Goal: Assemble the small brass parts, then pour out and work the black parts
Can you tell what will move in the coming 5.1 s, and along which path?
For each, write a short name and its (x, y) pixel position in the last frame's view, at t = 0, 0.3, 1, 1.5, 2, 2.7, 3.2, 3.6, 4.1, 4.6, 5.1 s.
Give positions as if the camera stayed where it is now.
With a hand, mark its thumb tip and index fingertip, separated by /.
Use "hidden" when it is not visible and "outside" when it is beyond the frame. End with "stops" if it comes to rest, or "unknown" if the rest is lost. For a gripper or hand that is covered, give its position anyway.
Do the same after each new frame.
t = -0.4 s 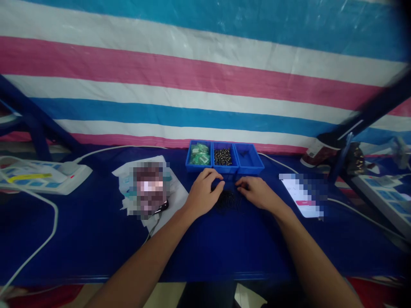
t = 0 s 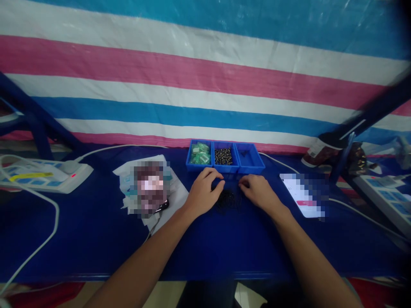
small black part: hidden (239, 179) (227, 182) (227, 182) (230, 181) (241, 171) hidden hidden hidden hidden hidden
left hand: (223, 181)/(225, 179) (223, 181)/(225, 179) (225, 181)/(227, 184) (225, 181)/(227, 184) (226, 180)/(226, 181) (215, 172)/(220, 172) (218, 175)/(220, 175) (224, 185)/(225, 184) (225, 188)/(226, 186) (225, 187)/(226, 186) (229, 187)/(231, 186)
right hand: (241, 185)/(238, 184) (241, 181)/(238, 181) (231, 183)/(227, 184) (230, 182)/(228, 181) (232, 179)/(231, 187) (242, 169)/(244, 176) (233, 189)/(233, 187) (233, 191)/(232, 193) (237, 188)/(235, 190) (237, 181)/(238, 187) (234, 185)/(229, 184)

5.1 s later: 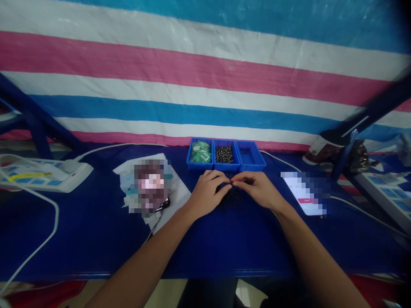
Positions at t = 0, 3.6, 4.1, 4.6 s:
right hand: (235, 183)/(231, 182) (237, 185)/(242, 190) stops

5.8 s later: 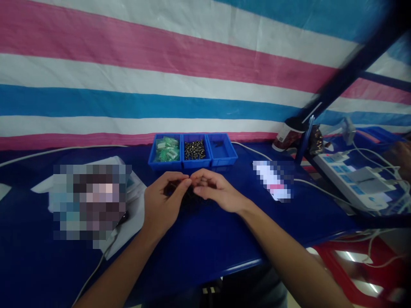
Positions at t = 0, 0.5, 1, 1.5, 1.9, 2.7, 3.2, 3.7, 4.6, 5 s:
left hand: (188, 180)/(187, 179) (176, 176)/(180, 180) (181, 178)/(180, 182) (182, 177)/(181, 182) (188, 182)/(188, 186) (180, 178)/(181, 180) (185, 179)/(190, 175) (180, 186)/(185, 186) (183, 190)/(187, 188) (182, 190)/(187, 188)
right hand: (194, 191)/(191, 185) (198, 175)/(205, 191) (209, 161)/(217, 158) (206, 150)/(204, 152) (202, 150)/(201, 151) (209, 178)/(204, 177) (208, 183)/(206, 185) (207, 165)/(216, 179) (199, 189)/(197, 189) (201, 184)/(197, 184)

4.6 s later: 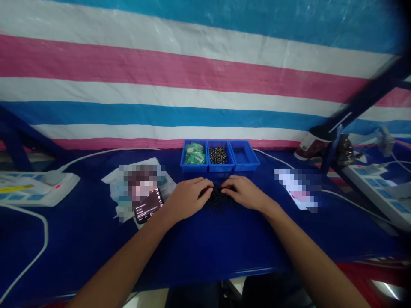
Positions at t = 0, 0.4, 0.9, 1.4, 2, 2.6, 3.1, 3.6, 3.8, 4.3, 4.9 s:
small black part: hidden (223, 184) (218, 189) (217, 186) (243, 161) hidden hidden hidden hidden hidden hidden
small black part: hidden hidden hidden hidden hidden hidden hidden (226, 190) (218, 194) (218, 191) (221, 183)
left hand: (212, 189)/(214, 189) (211, 190)/(214, 188) (216, 192)/(218, 187) (215, 187)/(211, 185) (206, 186)/(213, 185) (210, 187)/(216, 186) (206, 189)/(216, 188) (215, 193)/(220, 188) (219, 196)/(219, 193) (218, 195)/(216, 194) (215, 188)/(215, 183)
right hand: (224, 191)/(221, 191) (226, 186)/(222, 186) (219, 191)/(221, 192) (220, 188)/(215, 184) (244, 159)/(242, 164) (233, 186)/(225, 184) (233, 188)/(229, 189) (227, 191)/(228, 190) (219, 195)/(222, 193) (219, 190)/(218, 192) (222, 183)/(223, 190)

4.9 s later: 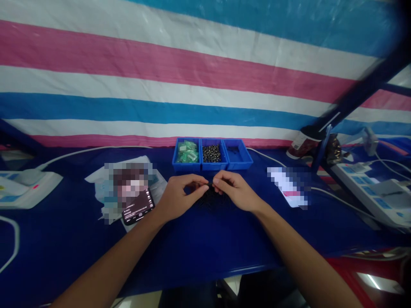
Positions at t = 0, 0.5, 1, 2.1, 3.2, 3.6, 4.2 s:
right hand: (214, 182)/(214, 189) (227, 166)/(228, 165) (216, 190)/(214, 190) (209, 189)/(210, 184) (239, 166)/(236, 164) (222, 190)/(216, 188) (223, 179)/(230, 189)

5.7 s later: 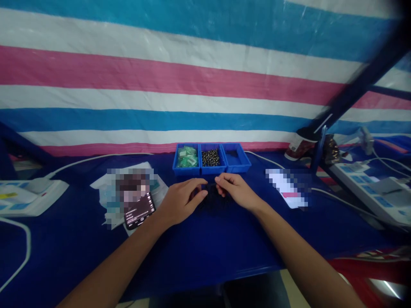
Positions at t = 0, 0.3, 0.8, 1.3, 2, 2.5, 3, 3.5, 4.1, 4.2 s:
small black part: (215, 181) (232, 164) hidden hidden hidden hidden hidden hidden hidden hidden
small black part: hidden hidden hidden hidden hidden (226, 183) (210, 185) (209, 188) (209, 186) (216, 179)
left hand: (205, 192)/(208, 184) (204, 190)/(206, 188) (203, 191)/(205, 190) (206, 194)/(208, 194) (208, 195)/(210, 195) (206, 194)/(209, 194) (209, 195)/(209, 189) (205, 192)/(209, 189) (205, 191)/(205, 185) (203, 190)/(204, 182)
right hand: (216, 178)/(219, 189) (233, 162)/(232, 170) (226, 189)/(224, 184) (226, 191)/(221, 188) (228, 191)/(222, 190) (229, 184)/(226, 186) (212, 183)/(211, 184) (208, 190)/(207, 190) (211, 184)/(212, 191) (218, 176)/(220, 184)

